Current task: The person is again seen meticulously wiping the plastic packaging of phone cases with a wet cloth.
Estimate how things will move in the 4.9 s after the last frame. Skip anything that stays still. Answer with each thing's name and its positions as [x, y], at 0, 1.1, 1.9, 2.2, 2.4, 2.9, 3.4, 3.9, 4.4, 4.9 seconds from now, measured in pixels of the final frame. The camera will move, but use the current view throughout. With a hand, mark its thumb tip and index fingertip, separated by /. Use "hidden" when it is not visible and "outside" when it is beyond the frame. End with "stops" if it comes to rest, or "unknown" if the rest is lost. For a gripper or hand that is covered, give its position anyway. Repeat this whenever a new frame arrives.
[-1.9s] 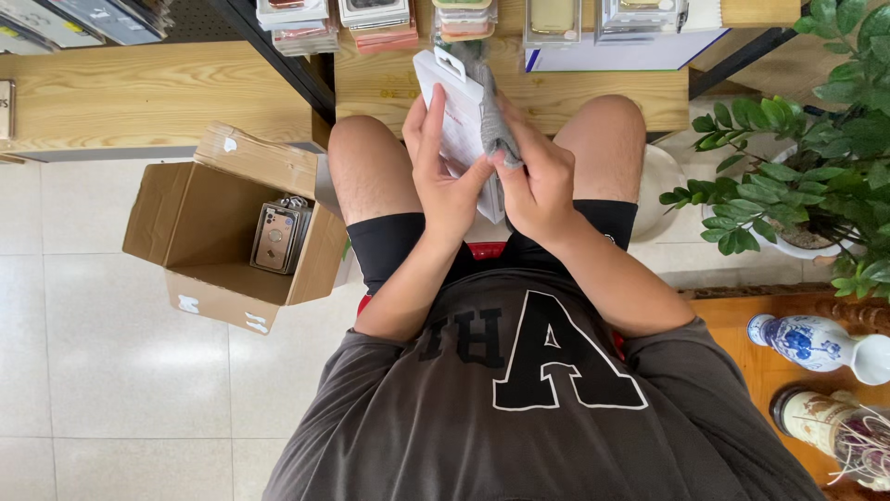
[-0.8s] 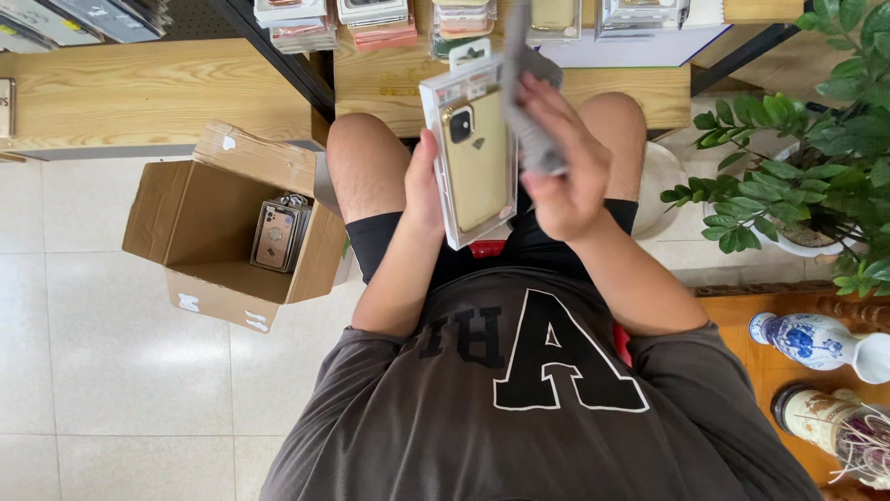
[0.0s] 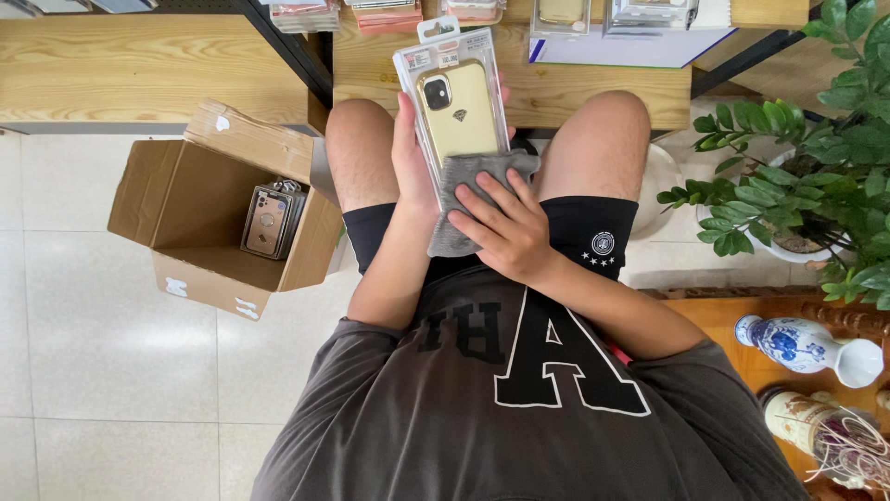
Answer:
yellow phone case in clear box: [458, 128] [379, 139] [488, 148] [491, 154] [448, 126] [455, 110] [454, 146] [467, 173] [475, 158] [485, 187]
gray cloth: [476, 195] [482, 212] [581, 127] [563, 130] [522, 179] [522, 186] [569, 165] [563, 158] [601, 121] [498, 118]
left hand: [402, 101]/[479, 74] [329, 199]/[318, 106] [456, 189]/[490, 95] [440, 155]/[475, 120] [385, 120]/[423, 98] [430, 113]/[366, 75] [432, 156]/[452, 67] [426, 174]/[495, 98] [446, 148]/[492, 79] [465, 140]/[494, 133]
right hand: [485, 227]/[452, 219] [485, 229]/[482, 195] [594, 137]/[614, 106] [555, 137]/[552, 104] [509, 186]/[503, 165] [535, 183]/[532, 160] [615, 150]/[581, 122] [618, 137]/[579, 119] [619, 149]/[626, 117] [481, 195]/[458, 148]

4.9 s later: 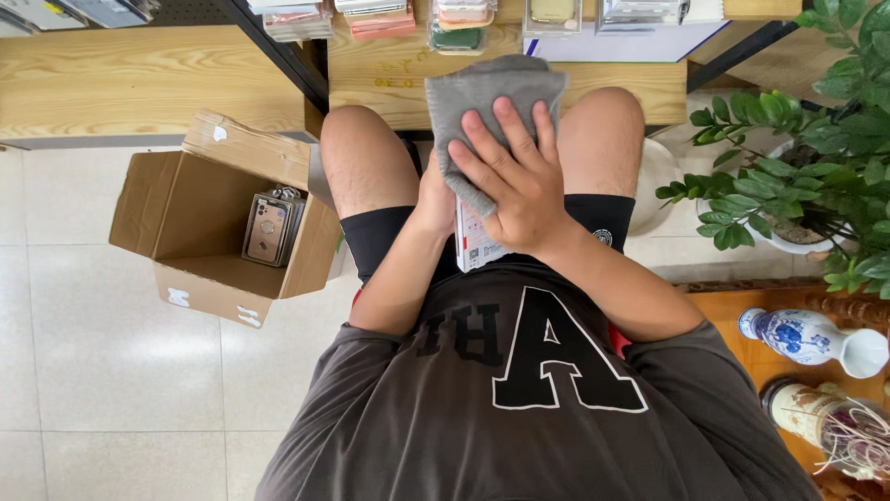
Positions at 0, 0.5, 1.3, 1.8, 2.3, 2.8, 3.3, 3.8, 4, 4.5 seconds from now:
yellow phone case in clear box: [480, 188] [455, 140] [482, 188] [472, 152] [431, 133] [479, 169] [465, 146] [421, 124] [432, 129] [466, 174]
gray cloth: [489, 118] [464, 208] [516, 119] [491, 168] [477, 222] [547, 155] [462, 207] [465, 223] [550, 158] [497, 105]
left hand: [458, 141]/[487, 133] [390, 109]/[434, 59] [443, 141]/[503, 124] [415, 126]/[492, 106] [360, 105]/[440, 69] [431, 143]/[470, 87] [410, 123]/[453, 74] [353, 106]/[414, 68] [383, 125]/[388, 63] [445, 190]/[469, 116]
right hand: [475, 196]/[451, 150] [472, 262]/[439, 244] [501, 210]/[491, 149] [466, 234]/[451, 188] [484, 262]/[472, 239] [579, 187]/[558, 127] [448, 262]/[435, 227] [495, 247]/[467, 234] [605, 158]/[591, 137] [486, 170]/[489, 107]

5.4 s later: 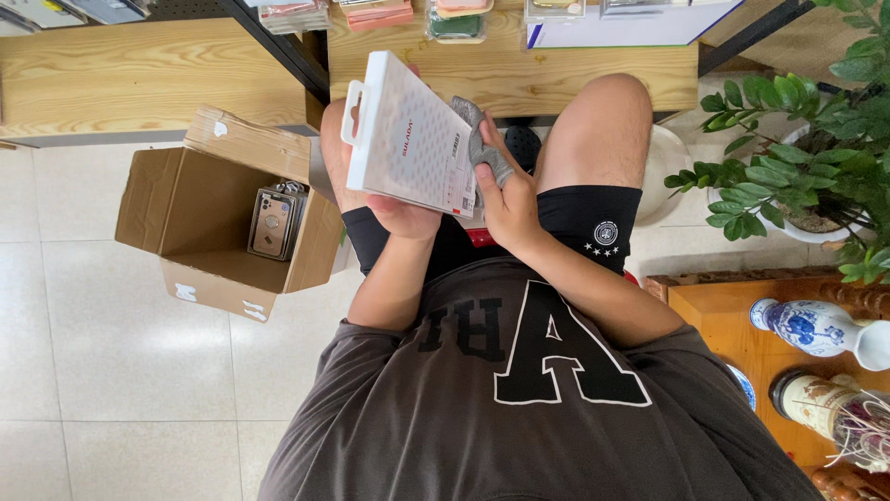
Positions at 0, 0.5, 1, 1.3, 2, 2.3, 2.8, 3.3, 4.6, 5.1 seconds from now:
yellow phone case in clear box: [417, 142] [446, 142] [460, 135] [440, 125] [403, 118] [386, 119] [399, 129] [491, 184] [430, 118] [438, 148]
gray cloth: [480, 143] [542, 106] [462, 173] [463, 220] [505, 145] [478, 181] [504, 183] [522, 140] [543, 169] [502, 109]
left hand: [378, 189]/[384, 101] [377, 127]/[409, 78] [396, 115]/[467, 90] [373, 103]/[414, 55] [324, 127]/[370, 68] [305, 139]/[328, 78] [423, 203]/[341, 124] [505, 252]/[471, 169] [499, 151]/[407, 91] [522, 171]/[482, 112]
right hand: [483, 170]/[486, 129] [566, 140]/[543, 145] [445, 230]/[430, 195] [469, 262]/[440, 242] [508, 186]/[509, 149] [480, 215]/[476, 185] [539, 190]/[531, 173] [550, 193]/[545, 132] [571, 173]/[563, 142] [530, 143]/[521, 103]

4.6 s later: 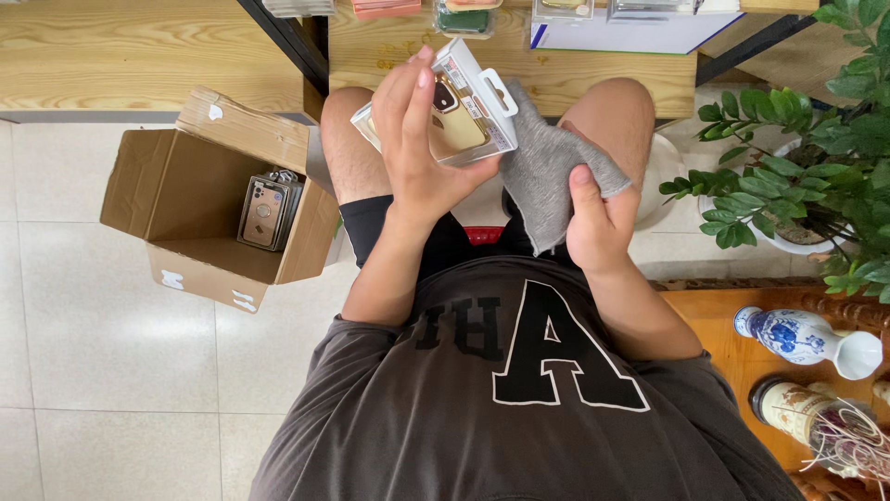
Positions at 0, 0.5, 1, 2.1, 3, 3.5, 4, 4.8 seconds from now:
yellow phone case in clear box: [445, 111] [451, 143] [446, 144] [475, 132] [410, 114] [395, 110] [463, 85] [437, 98]
gray cloth: [552, 170] [520, 106] [516, 103] [565, 136] [472, 219] [525, 218] [498, 199] [552, 176]
left hand: [511, 149]/[425, 83] [533, 170]/[499, 108] [518, 153]/[468, 105] [515, 198]/[433, 92] [334, 94]/[403, 36] [317, 93]/[370, 60] [396, 111]/[353, 47] [379, 119]/[475, 66]
right hand: [580, 174]/[573, 144] [545, 143]/[540, 101] [531, 158]/[539, 108] [611, 154]/[599, 119] [484, 273]/[450, 252] [533, 218]/[522, 204] [525, 202]/[507, 191] [593, 150]/[570, 152]

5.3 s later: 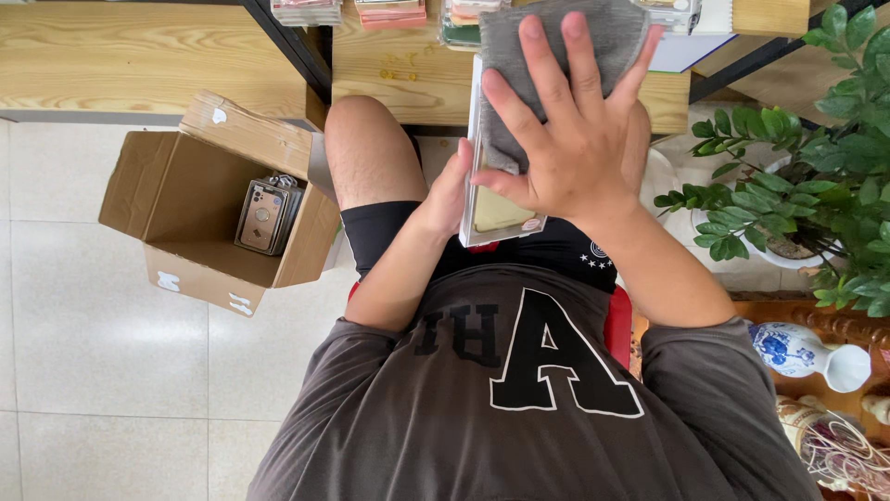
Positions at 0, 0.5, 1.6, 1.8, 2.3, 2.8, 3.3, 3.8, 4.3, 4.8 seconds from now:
yellow phone case in clear box: [508, 153] [503, 143] [420, 96] [442, 100] [471, 137] [483, 125] [497, 113] [647, 29] outside outside
gray cloth: [556, 70] [536, 73] [506, 205] [508, 214] [509, 236] [504, 232] [539, 230] [656, 139] [671, 50] [682, 50]
left hand: [465, 145]/[527, 128] [458, 138]/[514, 99] [359, 99]/[448, 53] [380, 99]/[476, 63] [409, 134]/[503, 107] [427, 152]/[490, 123] [448, 106]/[504, 94] [493, 107]/[514, 98] [492, 108]/[507, 99] [495, 112]/[509, 104]
right hand: [470, 189]/[478, 81] [474, 217]/[475, 96] [508, 191]/[501, 172] [506, 190]/[499, 180] [496, 196]/[487, 195] [516, 186]/[503, 184] [562, 202]/[542, 190] [688, 100]/[684, 98] outside outside/[692, 1]

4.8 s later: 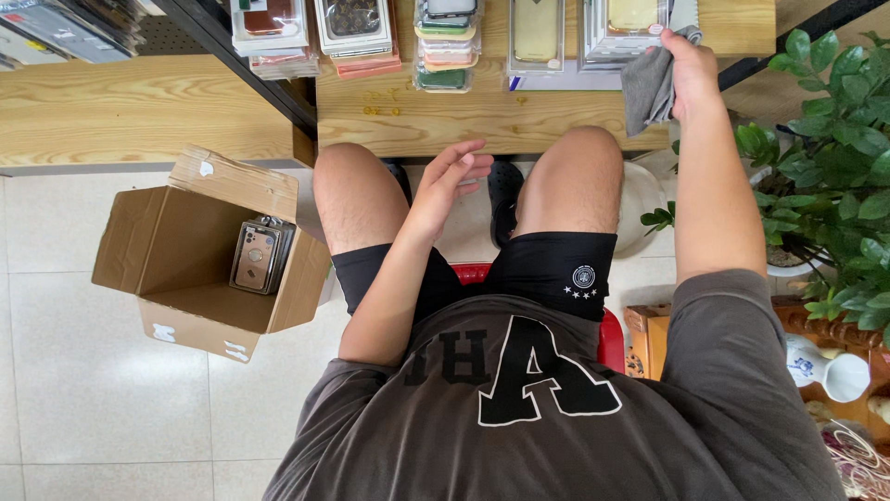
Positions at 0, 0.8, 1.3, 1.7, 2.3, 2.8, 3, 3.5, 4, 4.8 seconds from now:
gray cloth: [649, 86] [501, 162] [481, 176] [497, 153] [568, 115] [605, 112] [593, 113] [533, 148] [487, 191] [499, 170]
yellow phone case in clear box: [535, 28] [535, 28] [535, 28] [535, 28] [535, 28] [534, 45] [523, 47] [498, 69] [432, 153] [468, 225]
left hand: [470, 163]/[484, 151] [473, 165]/[483, 154] [461, 151]/[458, 158] [455, 124]/[461, 133] [533, 83]/[533, 71] [521, 95]/[509, 92] [513, 122]/[498, 97] [482, 161]/[467, 125] [415, 187]/[432, 104] [464, 225]/[469, 151]
right hand: [660, 30]/[654, 41] [511, 140]/[509, 125] [511, 169]/[481, 144] [532, 131]/[515, 123] [622, 111]/[588, 94] [646, 120]/[635, 116] [610, 106]/[618, 101] [529, 133]/[535, 118] [479, 184]/[473, 162] [461, 246]/[469, 188]

